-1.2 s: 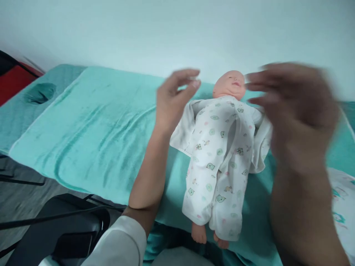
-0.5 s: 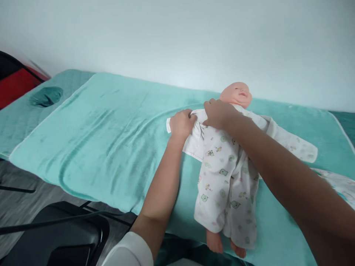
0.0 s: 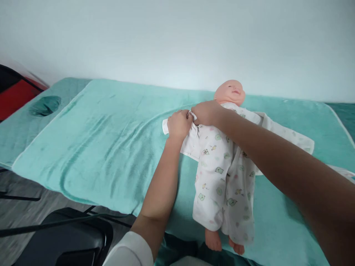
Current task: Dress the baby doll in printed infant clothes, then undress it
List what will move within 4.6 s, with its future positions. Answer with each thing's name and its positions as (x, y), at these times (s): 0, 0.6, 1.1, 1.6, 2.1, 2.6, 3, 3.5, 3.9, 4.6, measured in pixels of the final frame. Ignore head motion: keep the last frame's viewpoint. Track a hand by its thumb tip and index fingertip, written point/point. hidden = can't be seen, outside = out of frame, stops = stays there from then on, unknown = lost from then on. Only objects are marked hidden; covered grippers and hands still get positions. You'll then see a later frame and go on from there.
baby doll with white cloth body: (226, 137) (243, 142) (236, 145) (231, 139) (237, 143) (235, 144) (231, 143) (237, 144) (242, 151) (246, 144)
white baby shirt with pastel print: (190, 139) (197, 140) (197, 143) (191, 140) (191, 140) (261, 147) (259, 149) (259, 144) (259, 142) (267, 144)
left hand: (189, 114)/(190, 119) (180, 116)/(183, 111) (196, 122)/(199, 108) (186, 121)/(188, 111) (196, 126)/(201, 111) (264, 128)/(260, 128) (259, 125)/(256, 124) (250, 115)/(253, 111) (249, 114)/(254, 109) (260, 118)/(258, 113)
right hand: (197, 121)/(197, 119) (213, 115)/(213, 111) (203, 119)/(201, 113) (259, 116)/(252, 108) (268, 129)/(265, 116) (270, 126)/(268, 122) (273, 126)/(268, 123) (287, 127)/(280, 122) (285, 128)/(282, 122) (278, 129)/(283, 115)

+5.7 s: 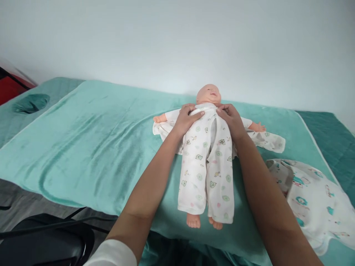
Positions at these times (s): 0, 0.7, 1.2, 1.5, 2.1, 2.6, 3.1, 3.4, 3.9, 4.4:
white baby pants with pastel print: (207, 163) (207, 170) (207, 174) (207, 180) (209, 170) (208, 164) (208, 172) (207, 175) (208, 179) (208, 186)
left hand: (203, 113)/(198, 114) (205, 124)/(199, 123) (191, 122)/(189, 125) (189, 140)/(184, 146) (193, 129)/(190, 130) (191, 128)/(190, 130) (190, 144)/(188, 146) (187, 145)/(186, 142) (193, 164)/(188, 164) (190, 162)/(188, 159)
right hand: (217, 111)/(219, 111) (221, 121)/(224, 128) (225, 142)/(229, 146) (228, 139)/(233, 146) (229, 128)/(229, 137) unknown

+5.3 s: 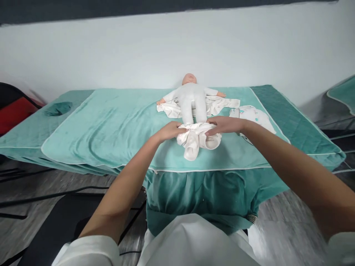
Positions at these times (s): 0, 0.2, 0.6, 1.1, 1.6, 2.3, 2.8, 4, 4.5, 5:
baby doll with white cloth body: (191, 98) (191, 98) (191, 98) (191, 98) (191, 98) (191, 98) (191, 98) (180, 89) (140, 98) (131, 98)
white baby pants with pastel print: (198, 138) (203, 146) (194, 106) (202, 101) (190, 131) (178, 97) hidden (163, 122) stops
left hand: (189, 130)/(181, 134) (180, 140)/(176, 136) (147, 38)/(137, 39) (171, 49)/(162, 62) (133, 20)/(128, 47) (181, 109)/(177, 102) unknown
right hand: (205, 135)/(208, 131) (210, 126)/(217, 127) (187, 7)/(208, 59) outside (232, 85)/(248, 66) (183, 58)/(187, 64) (185, 105)/(183, 103) unknown

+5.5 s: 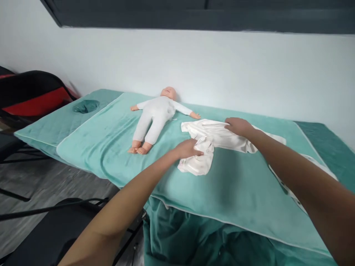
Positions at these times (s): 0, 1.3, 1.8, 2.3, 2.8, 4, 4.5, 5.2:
white baby pants with pastel print: (197, 157) (235, 168) (103, 195) outside outside (190, 227) stops
white baby shirt with pastel print: (229, 137) (251, 145) (92, 180) (35, 264) (74, 257) (138, 225) stops
left hand: (204, 153)/(201, 149) (226, 155)/(218, 115) (97, 177)/(88, 171) (33, 264)/(19, 261) outside/(66, 254) unknown
right hand: (226, 126)/(225, 125) (227, 133)/(209, 127) (193, 164)/(189, 156) (240, 161)/(236, 159) (237, 165)/(232, 162) outside unknown

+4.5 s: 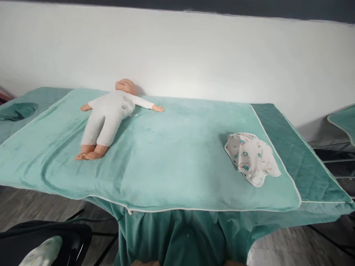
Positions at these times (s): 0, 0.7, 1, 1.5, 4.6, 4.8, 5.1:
white baby shirt with teal print: (251, 157) (251, 157) (250, 149) (210, 146) (205, 147) stops
small crumpled white printed garment: hidden hidden hidden hidden (278, 138) (257, 146) (258, 146)

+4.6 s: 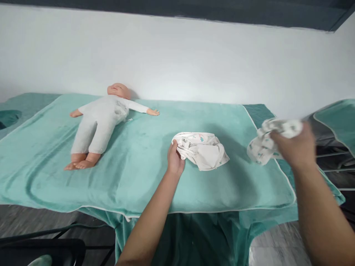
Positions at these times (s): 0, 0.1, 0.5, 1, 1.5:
small crumpled white printed garment: (270, 138) (251, 146) (252, 146) (259, 145) (265, 152)
right hand: (269, 132)/(281, 129) (244, 144)/(253, 140) (245, 146)/(256, 135) (266, 136)/(269, 133) (266, 161)/(277, 157)

